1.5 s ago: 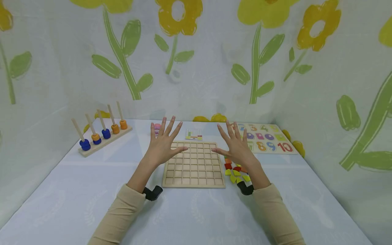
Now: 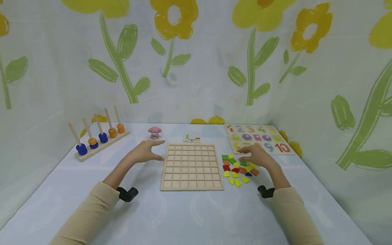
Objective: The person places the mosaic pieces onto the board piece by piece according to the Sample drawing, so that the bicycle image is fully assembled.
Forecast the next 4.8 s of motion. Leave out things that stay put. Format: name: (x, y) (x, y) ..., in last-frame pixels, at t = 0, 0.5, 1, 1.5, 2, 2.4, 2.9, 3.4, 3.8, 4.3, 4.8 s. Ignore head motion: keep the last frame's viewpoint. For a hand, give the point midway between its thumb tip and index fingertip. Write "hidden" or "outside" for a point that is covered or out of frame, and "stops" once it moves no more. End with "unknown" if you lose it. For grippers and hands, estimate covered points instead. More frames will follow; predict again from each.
green square mosaic tile: (243, 163) (243, 163) (242, 163) (238, 156) (216, 153) (196, 154) (182, 153) (177, 157) stops
left hand: (163, 151) (162, 157) (164, 163) stops
right hand: (237, 156) (240, 161) (239, 165) (235, 157) (214, 154) (193, 155) (178, 154) (174, 157) (175, 158) (176, 157) (185, 154)

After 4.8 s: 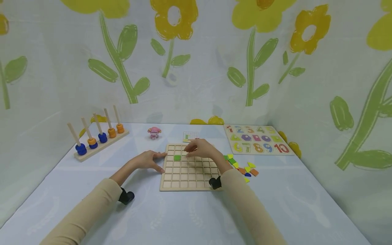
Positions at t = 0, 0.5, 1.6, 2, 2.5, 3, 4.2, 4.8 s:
green square mosaic tile: hidden hidden (231, 161) (231, 161) (230, 160) (224, 155) (188, 159) (178, 163)
right hand: (184, 154) (200, 152) (230, 161) (230, 162) (230, 160) (223, 156) (186, 159) (176, 163)

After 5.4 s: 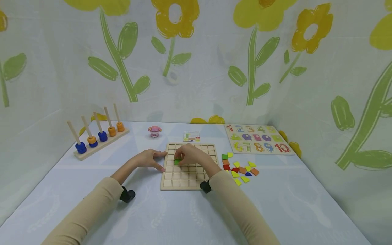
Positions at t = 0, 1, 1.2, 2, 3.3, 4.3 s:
right hand: (174, 163) (187, 158) (196, 156) (227, 157) (229, 159) (226, 157)

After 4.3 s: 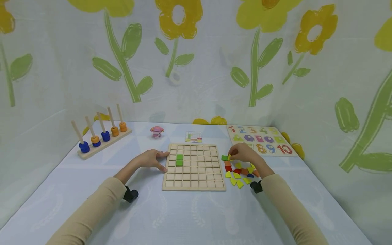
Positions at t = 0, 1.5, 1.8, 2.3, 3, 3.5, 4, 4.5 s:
yellow trapezoid mosaic tile: (230, 157) (189, 156) stops
right hand: (228, 158) (186, 153) (185, 154) (184, 156) (192, 157) (208, 155) (218, 156) (222, 159)

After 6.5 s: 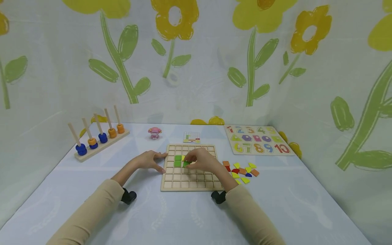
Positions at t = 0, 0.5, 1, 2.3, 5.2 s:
green square mosaic tile: (186, 164) (176, 166) (176, 169) stops
right hand: (184, 165) (174, 169) (174, 171) (197, 168) (226, 177)

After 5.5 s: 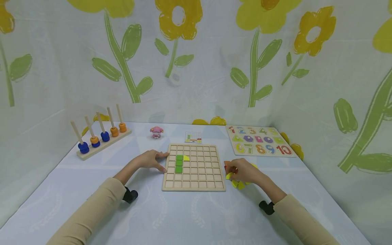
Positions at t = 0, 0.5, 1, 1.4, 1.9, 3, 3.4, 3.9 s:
yellow trapezoid mosaic tile: (228, 176) (228, 175) (220, 173) (210, 173) (196, 174) (171, 177) stops
right hand: (228, 178) (227, 175) (219, 171) (208, 172) (194, 173) (170, 175) stops

